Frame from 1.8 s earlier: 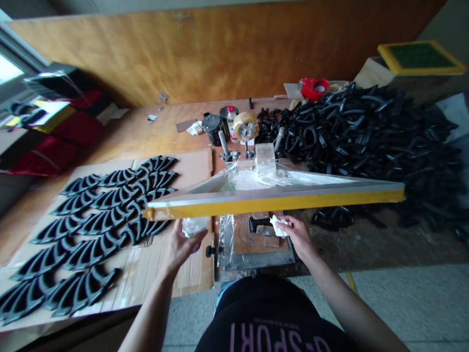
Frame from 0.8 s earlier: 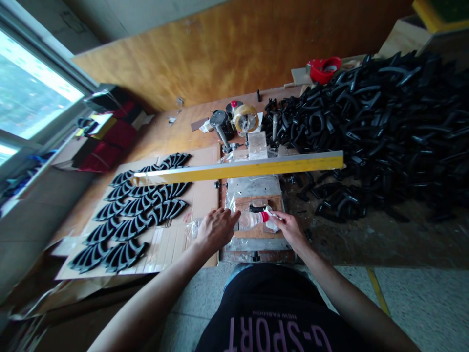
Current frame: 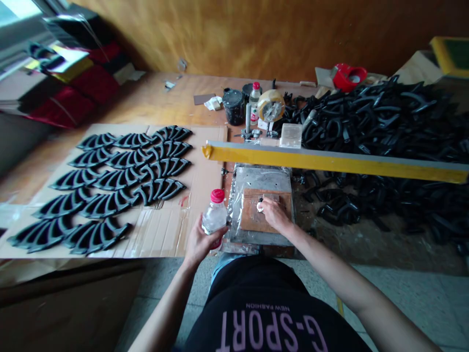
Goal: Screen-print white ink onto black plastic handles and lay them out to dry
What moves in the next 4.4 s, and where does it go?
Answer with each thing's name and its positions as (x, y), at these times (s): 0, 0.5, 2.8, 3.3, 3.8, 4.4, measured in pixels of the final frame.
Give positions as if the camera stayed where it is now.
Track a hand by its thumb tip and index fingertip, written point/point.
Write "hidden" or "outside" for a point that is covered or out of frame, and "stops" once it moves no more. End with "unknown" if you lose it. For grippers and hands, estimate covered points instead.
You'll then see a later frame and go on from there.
clear plastic bottle with red cap: (215, 217) (209, 207) hidden (233, 132) stops
left hand: (226, 228)/(215, 216) (218, 218)/(207, 207) unknown
right hand: (263, 208)/(258, 213) (264, 206)/(258, 207) (325, 193)/(313, 196) unknown

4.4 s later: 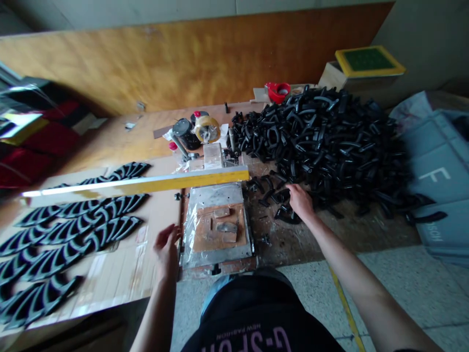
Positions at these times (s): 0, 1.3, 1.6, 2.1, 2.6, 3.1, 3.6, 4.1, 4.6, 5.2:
screen-printing frame with yellow edge: (169, 180) (209, 176) (217, 224) (214, 224) (212, 223) (207, 225) (207, 223) (207, 224) (203, 227) (166, 181)
small ink-covered squeegee: (213, 156) (213, 156) (213, 156) (210, 211) (205, 210) (200, 213) (211, 212) (213, 228) (209, 201) (207, 173)
left hand: (177, 229)/(174, 226) (125, 186)/(133, 198) (155, 227)/(167, 222) (180, 233)/(182, 223) (178, 233)/(182, 224) (176, 234)/(180, 224) (182, 234)/(183, 225) (182, 234)/(184, 225) (176, 234)/(179, 223) (115, 188)/(138, 180)
right hand: (290, 195)/(283, 190) (219, 220)/(223, 221) (239, 190)/(241, 185) (214, 211)/(216, 209) (211, 209)/(210, 211) (201, 215)/(204, 213) (214, 213)/(211, 214) (215, 229)/(211, 233) (204, 211)/(199, 202) (229, 217)/(234, 215)

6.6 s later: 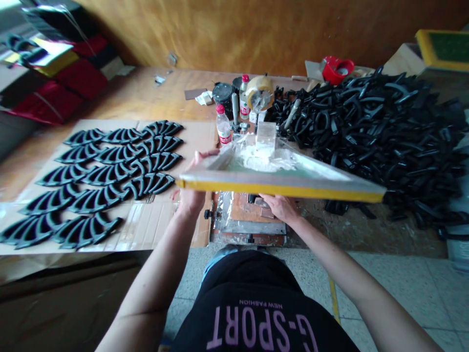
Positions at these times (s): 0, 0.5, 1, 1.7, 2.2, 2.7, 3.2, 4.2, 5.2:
screen-printing frame with yellow edge: (271, 171) (256, 196) (255, 195) (282, 137) (281, 138) (281, 138) (271, 170) (255, 196) (284, 138)
small ink-covered squeegee: (266, 138) (257, 176) (256, 203) (260, 151) (262, 121) (262, 121) (262, 121) (258, 203) (262, 120)
black plastic handle: (256, 198) hidden hidden (263, 197) (214, 207) (176, 215) (178, 219) stops
black plastic handle: hidden hidden hidden hidden hidden (285, 185) (258, 196) hidden (243, 211)
left hand: (199, 156)/(216, 162) (226, 203)/(222, 194) (226, 203)/(222, 195) (196, 138)/(216, 141) (219, 207)/(224, 212) (183, 206)/(182, 216) (198, 155)/(219, 158) (225, 203)/(223, 197) (251, 210)/(256, 215)
right hand: (271, 200)/(265, 197) (258, 180)/(256, 177) (262, 203)/(256, 205) (281, 180)/(283, 180) (272, 196)/(265, 197) (288, 189)/(280, 183) (274, 194)/(267, 191) (262, 202)/(257, 205) (254, 210)/(253, 210)

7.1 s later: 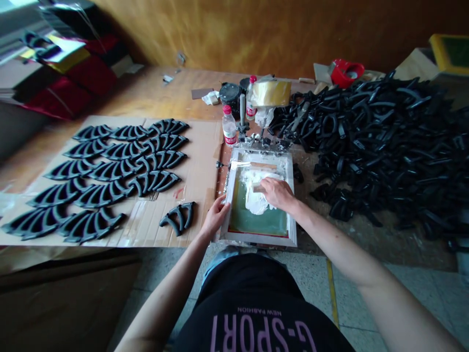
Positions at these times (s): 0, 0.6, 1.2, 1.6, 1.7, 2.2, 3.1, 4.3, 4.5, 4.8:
screen-printing frame with yellow edge: (260, 198) (260, 199) (299, 132) (285, 139) (285, 139) (285, 139) (261, 199) (271, 194) (305, 144) (277, 138)
small ink-covered squeegee: (259, 188) (260, 203) (266, 155) (271, 120) (271, 120) (271, 120) (271, 120) (271, 120) (271, 120) hidden
black plastic handle: hidden hidden (266, 198) (236, 210) (204, 209) (162, 227) stops
black plastic handle: hidden hidden hidden hidden hidden (311, 183) hidden hidden (266, 199) (262, 197)
left hand: (230, 204)/(228, 196) (230, 203)/(227, 197) (206, 140)/(227, 142) (240, 208)/(246, 215) (214, 208)/(218, 215) (172, 223)/(172, 235) (227, 204)/(223, 194) (210, 175)/(225, 180) (200, 138)/(222, 139) (236, 188)/(246, 189)
right hand: (265, 190)/(261, 190) (264, 203)/(259, 203) (281, 186)/(284, 187) (261, 206)/(257, 208) (285, 196)/(277, 196) (311, 187)/(306, 181) (278, 168)/(282, 154) (296, 145)/(298, 133) (295, 169)/(296, 172) (266, 199)/(270, 201)

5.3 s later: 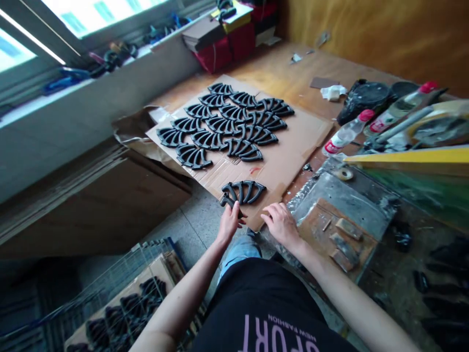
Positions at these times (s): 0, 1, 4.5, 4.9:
black plastic handle: (257, 193) (257, 187) (242, 180) (242, 180)
black plastic handle: (249, 192) (248, 184) (237, 176) (237, 176)
black plastic handle: (241, 192) (239, 181) (233, 173) (233, 173)
black plastic handle: (232, 193) (231, 177) (229, 171) (229, 171)
black plastic handle: (231, 204) (223, 178) (224, 170) (224, 170)
black plastic handle: hidden hidden (406, 287) (348, 240)
left hand: (240, 202)/(241, 209) (238, 193)/(235, 187) (255, 210)/(253, 199) (273, 201)/(272, 193)
right hand: (262, 216)/(263, 214) (249, 201)/(251, 195) (412, 300)/(395, 284) (358, 251)/(348, 239)

